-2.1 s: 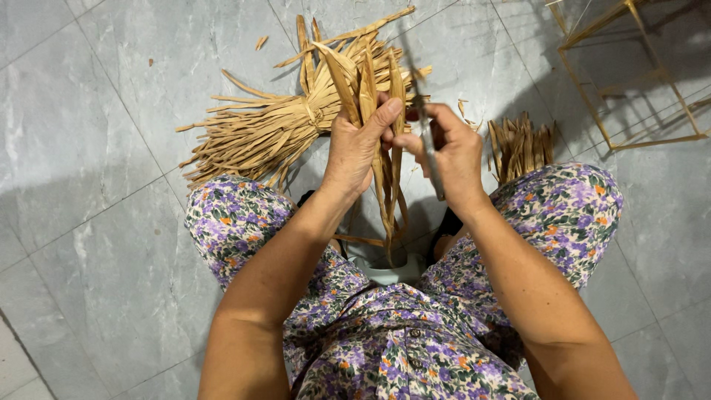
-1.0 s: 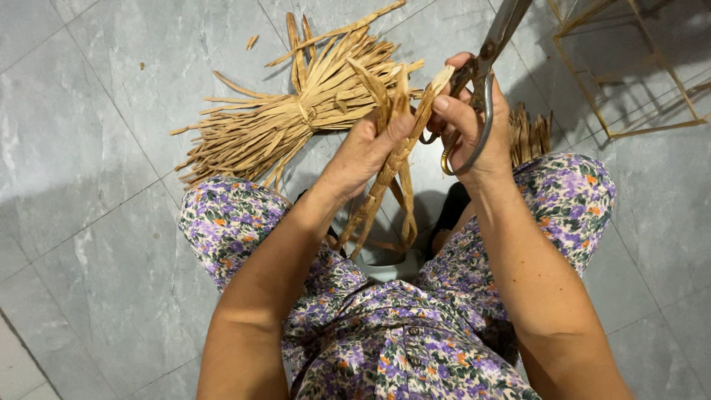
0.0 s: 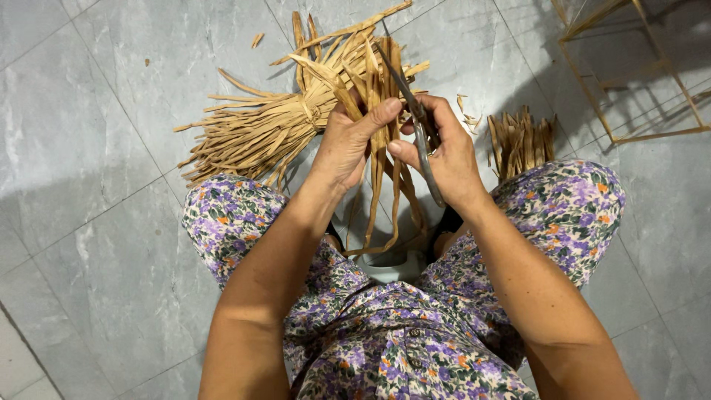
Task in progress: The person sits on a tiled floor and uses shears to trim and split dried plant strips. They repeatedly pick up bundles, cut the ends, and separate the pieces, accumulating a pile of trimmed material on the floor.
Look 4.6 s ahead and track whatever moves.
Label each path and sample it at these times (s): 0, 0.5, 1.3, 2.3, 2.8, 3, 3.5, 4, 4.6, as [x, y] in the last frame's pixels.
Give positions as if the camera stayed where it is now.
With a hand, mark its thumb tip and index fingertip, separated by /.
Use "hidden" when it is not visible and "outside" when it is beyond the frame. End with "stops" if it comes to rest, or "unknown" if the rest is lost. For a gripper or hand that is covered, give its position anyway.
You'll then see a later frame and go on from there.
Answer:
metal shears: [417, 114] [412, 114] [441, 88] [460, 82] [405, 113] [398, 113] [508, 74] [512, 73] [542, 90]
handful of dried plant strips: [380, 133] [381, 133] [387, 132] [416, 161] [389, 142] [377, 146] [342, 157] [339, 190] [358, 182]
left hand: [392, 105]/[393, 91] [392, 103]/[392, 91] [396, 107]/[400, 99] [437, 141]/[432, 138] [356, 78]/[366, 98] unknown
right hand: [389, 147]/[410, 102] [386, 147]/[409, 107] [405, 124]/[420, 96] [423, 111]/[448, 82] [382, 149]/[394, 107] [384, 146]/[395, 110] [473, 93]/[483, 81] [476, 92]/[487, 79] [511, 95]/[518, 86]

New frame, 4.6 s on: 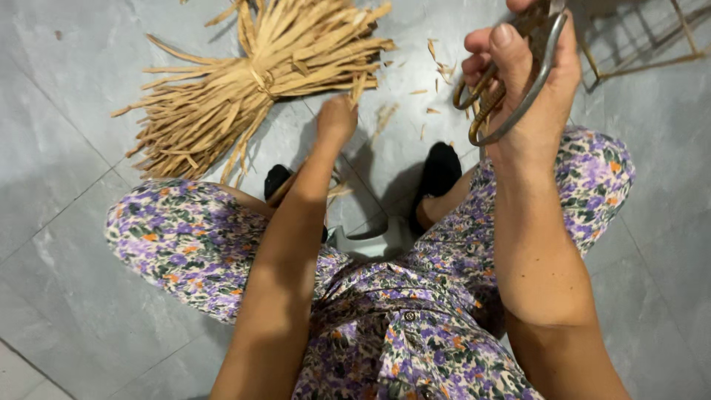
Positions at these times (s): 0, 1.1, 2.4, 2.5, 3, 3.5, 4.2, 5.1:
metal shears: [544, 20] [544, 20] [557, 24] [548, 22] [480, 9] outside [370, 61] [393, 46]
handful of dried plant strips: [331, 150] [346, 163] [235, 54] [225, 44] [250, 31] [364, 80] [314, 63] [342, 87]
long dried plant strip: outside outside outside outside outside outside [312, 86] [355, 86]
left hand: [362, 102]/[355, 100] [387, 116]/[376, 111] unknown
right hand: [503, 31]/[512, 16] [492, 51]/[503, 31] [521, 59]/[512, 36] [511, 59]/[504, 39] [445, 48]/[447, 29] outside [351, 96]/[367, 50] [359, 90]/[393, 29]

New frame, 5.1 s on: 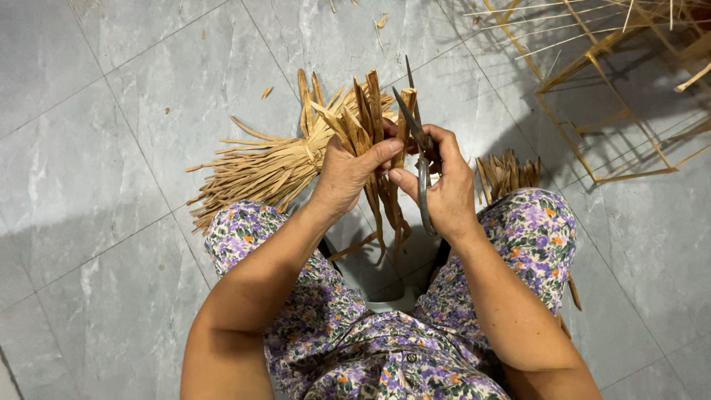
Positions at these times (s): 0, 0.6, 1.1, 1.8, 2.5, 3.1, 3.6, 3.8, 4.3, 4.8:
metal shears: [421, 142] [416, 147] [431, 137] [457, 128] [437, 143] [452, 138] [413, 133] [399, 129] [425, 122] [598, 209]
handful of dried plant strips: [375, 169] [372, 169] [367, 173] [375, 175] [367, 166] [371, 163] [363, 136] [363, 141] [392, 131] [483, 179]
long dried plant strip: [400, 156] [394, 158] [387, 171] hidden hidden hidden hidden hidden hidden hidden
left hand: [395, 143]/[392, 130] [391, 143]/[387, 133] [387, 147]/[387, 137] [408, 170]/[408, 168] [393, 171]/[383, 162] [397, 174]/[386, 167] [372, 107]/[380, 102] [359, 95]/[373, 112] [294, 81]/[312, 59] [441, 186]/[449, 159]
right hand: [390, 172]/[421, 131] [387, 172]/[405, 145] [399, 159]/[416, 133] [420, 150]/[440, 118] [423, 172]/[434, 132] [427, 169]/[436, 132] [388, 167]/[404, 126] [375, 161]/[388, 128] [402, 143]/[424, 113] [600, 183]/[579, 145]

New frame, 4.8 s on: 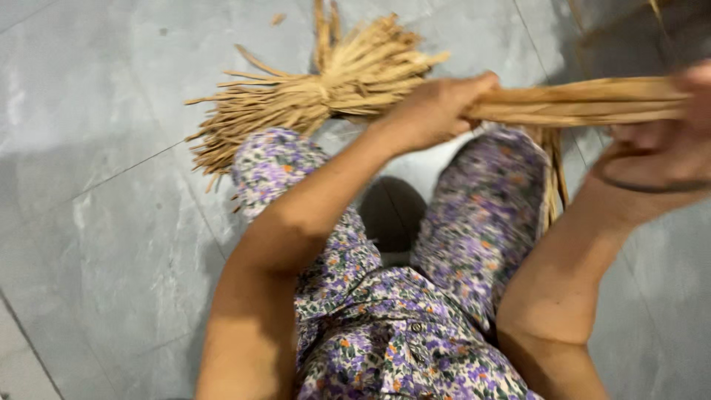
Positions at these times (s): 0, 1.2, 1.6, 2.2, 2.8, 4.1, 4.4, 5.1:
metal shears: [672, 156] [548, 180] hidden hidden [481, 115] [486, 105] stops
handful of dried plant strips: [561, 104] [538, 200] [524, 150] [524, 150] hidden hidden hidden hidden
large bundle of dried plant strips: [322, 91] [322, 91] [322, 91] [308, 85] [306, 84] [311, 99] [318, 102] [323, 112]
right hand: [685, 124]/[662, 80] [542, 175]/[563, 170] [599, 212]/[581, 202] [586, 193]/[608, 162] [464, 146]/[485, 108] [466, 142]/[485, 102] stops

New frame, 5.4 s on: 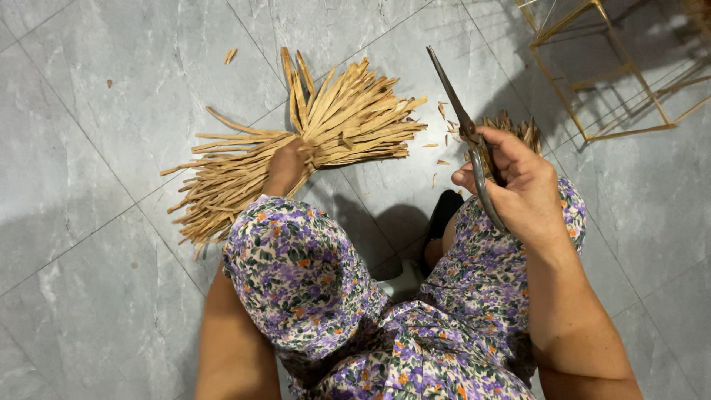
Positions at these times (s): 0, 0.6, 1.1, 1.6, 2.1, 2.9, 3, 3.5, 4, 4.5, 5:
large bundle of dried plant strips: [302, 149] [301, 147] [304, 151] [308, 151] [304, 152] [302, 156] [301, 157] [302, 155] [299, 155] [290, 162] [274, 177]
left hand: [311, 146]/[308, 142] [307, 128]/[312, 131] [307, 151]/[311, 140] [316, 159]/[325, 147] [317, 158]/[320, 145] [318, 150]/[314, 151] [319, 154]/[318, 151] [309, 166]/[312, 153] [315, 175]/[312, 162] [309, 180]/[282, 121] [324, 174]/[306, 125]

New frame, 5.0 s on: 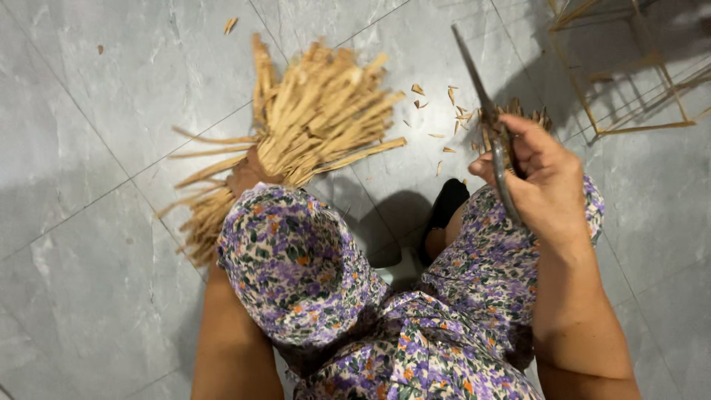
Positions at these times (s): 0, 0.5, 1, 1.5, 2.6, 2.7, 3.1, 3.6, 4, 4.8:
metal shears: [491, 120] [510, 122] [492, 114] [483, 105] [495, 12] [497, 17] [501, 11] [513, 25] [517, 21] [502, 36]
large bundle of dried plant strips: [272, 156] [265, 155] [233, 158] [241, 163] stops
small bunch of dried plant strips: hidden hidden hidden hidden [396, 86] [407, 87] [412, 92] [410, 108] [407, 108] [401, 109]
left hand: [324, 155]/[307, 101] [290, 181]/[280, 147] [284, 168]/[284, 147] [282, 150]/[284, 149] [375, 129]/[372, 106] [399, 122]/[393, 69] [429, 83]/[437, 51] [429, 100]/[433, 87] [430, 107]/[432, 90] [409, 84]/[410, 81]
right hand: [478, 166]/[495, 121] [491, 162]/[508, 120] [475, 156]/[492, 115] [468, 147]/[480, 107] [435, 48]/[453, 25] [438, 57]/[457, 33] [447, 61]/[474, 29] [460, 67]/[487, 21] [454, 73]/[485, 22] [444, 70]/[480, 29]

